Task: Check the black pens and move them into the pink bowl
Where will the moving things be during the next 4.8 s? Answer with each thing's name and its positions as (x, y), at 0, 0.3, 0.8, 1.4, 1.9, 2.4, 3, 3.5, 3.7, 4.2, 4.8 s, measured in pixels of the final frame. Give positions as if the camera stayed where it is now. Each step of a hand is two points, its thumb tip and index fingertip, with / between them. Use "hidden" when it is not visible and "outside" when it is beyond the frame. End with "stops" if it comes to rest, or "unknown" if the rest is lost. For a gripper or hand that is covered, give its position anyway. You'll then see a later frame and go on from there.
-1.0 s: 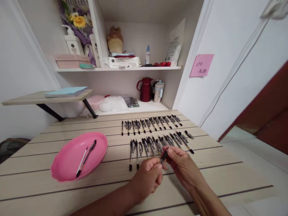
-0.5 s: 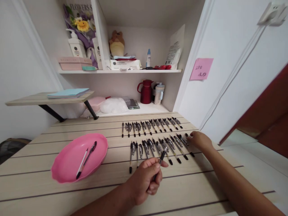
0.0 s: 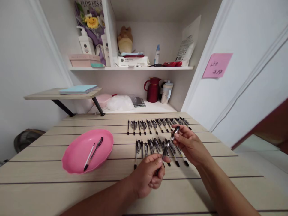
black pen: (163, 156) (162, 154) (161, 154) (161, 152) (160, 150) (163, 152) (163, 152) (161, 149) (160, 150) (105, 124) (89, 151)
pen cap: (176, 131) (172, 135) (166, 142) (166, 142) (165, 142) (168, 145) (166, 144) (165, 143) (165, 143) (112, 115) (96, 141)
left hand: (163, 159)/(169, 161) (162, 158)/(168, 160) (161, 157)/(165, 161) (162, 156)/(164, 160) (159, 151)/(162, 160) (162, 153)/(163, 161) (161, 156)/(165, 162) (162, 153)/(164, 158) (161, 152)/(164, 159) (108, 126)/(113, 130) (93, 151)/(90, 150)
right hand: (175, 134)/(175, 128) (171, 138)/(170, 135) (165, 145)/(163, 143) (164, 145)/(163, 144) (164, 146)/(161, 143) (167, 144)/(163, 143) (166, 143)/(163, 145) (164, 142)/(161, 143) (168, 143)/(161, 139) (177, 140)/(168, 139) (173, 142)/(165, 141)

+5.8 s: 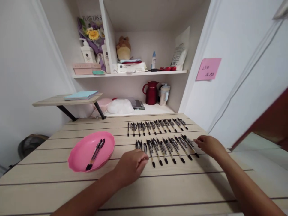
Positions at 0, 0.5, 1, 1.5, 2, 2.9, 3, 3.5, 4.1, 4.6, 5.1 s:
black pen: (190, 146) (190, 143) (159, 159) (161, 163) (164, 158) (165, 156) stops
left hand: (146, 160)/(150, 164) (163, 170)/(167, 176) (160, 147)/(162, 153) (162, 158)/(166, 164) (164, 160)/(167, 166) stops

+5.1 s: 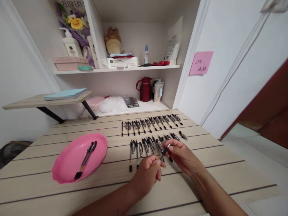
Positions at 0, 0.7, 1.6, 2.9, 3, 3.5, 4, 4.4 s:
black pen: (162, 157) (162, 158) (160, 156) (155, 151) (155, 151) (155, 151) (153, 146) (86, 142)
pen cap: (183, 136) (183, 136) (183, 134) (161, 139) (161, 140) (160, 140) (160, 136) (94, 132)
left hand: (160, 161)/(164, 168) (160, 161)/(164, 168) (159, 159)/(162, 166) (155, 155)/(158, 161) (155, 156)/(158, 161) (154, 155)/(157, 160) (153, 150)/(155, 151) (90, 144)/(91, 149)
right hand: (168, 148)/(166, 145) (168, 147)/(165, 145) (181, 132)/(183, 132) (159, 143)/(158, 139) (159, 144)/(157, 140) (158, 144)/(156, 141) (180, 128)/(175, 129) (178, 130)/(175, 131)

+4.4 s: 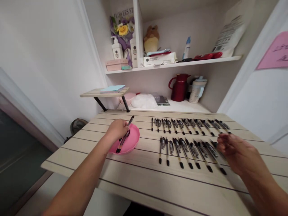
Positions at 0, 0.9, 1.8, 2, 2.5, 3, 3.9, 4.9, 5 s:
black pen: (127, 126) (122, 138) stops
black pen: (214, 158) (214, 158) (200, 162) (192, 162) (193, 162) (200, 158) (203, 159) stops
pen cap: (131, 119) (126, 129) stops
left hand: (129, 129)/(128, 132) (160, 153)/(163, 157) (198, 149)/(197, 155) (190, 148)/(192, 155) (196, 155)/(199, 162) (201, 159)/(203, 167) (201, 162)/(205, 169) stops
right hand: (228, 136)/(222, 137) (232, 144)/(234, 150) (206, 164)/(211, 171) (230, 151)/(232, 148) (236, 159)/(231, 153) (217, 142)/(215, 139) (214, 148)/(212, 150) (217, 152)/(212, 149) (216, 152)/(216, 153)

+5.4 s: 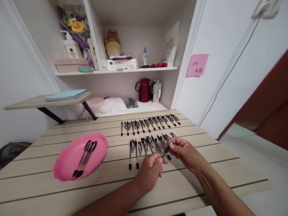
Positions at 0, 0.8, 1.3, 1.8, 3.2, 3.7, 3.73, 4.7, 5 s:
black pen: (164, 154) (164, 155) (164, 154) (161, 151) (158, 148) (158, 149) (159, 150) (81, 160) (83, 159)
pen cap: (174, 135) (174, 135) (174, 135) (173, 134) (162, 137) (162, 139) (163, 142) (88, 147) (90, 145)
left hand: (162, 159)/(166, 164) (162, 159)/(167, 164) (162, 159)/(166, 164) (159, 156)/(163, 161) (157, 153)/(161, 159) (158, 156)/(162, 159) (158, 157)/(161, 160) (86, 155)/(83, 159) (126, 156)/(128, 156)
right hand: (170, 146)/(170, 145) (170, 146)/(171, 147) (177, 136)/(178, 135) (174, 131)/(175, 130) (160, 141)/(160, 138) (162, 141)/(160, 138) (164, 139)/(161, 137) (177, 128)/(175, 130) (172, 141)/(177, 147)

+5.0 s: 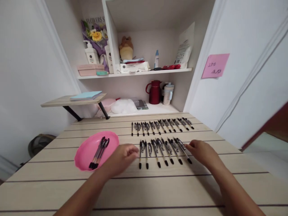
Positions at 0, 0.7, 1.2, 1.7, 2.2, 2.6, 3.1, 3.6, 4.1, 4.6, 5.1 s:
black pen: (183, 151) (162, 164) (163, 169) (169, 161) stops
left hand: (138, 154)/(140, 154) (163, 152)/(165, 158) (163, 157)/(167, 164) (169, 163)/(172, 170) (168, 163)/(171, 169) (168, 163)/(171, 169) (169, 164)/(173, 170) stops
right hand: (185, 145)/(190, 152) (172, 164)/(173, 168) (188, 150)/(185, 142) (181, 140)/(180, 139) (177, 145)/(176, 144) (177, 148)/(173, 146) (181, 146)/(174, 144) (179, 149)/(177, 149) (180, 148)/(176, 147) (178, 149)/(178, 150) (177, 149)/(177, 151)

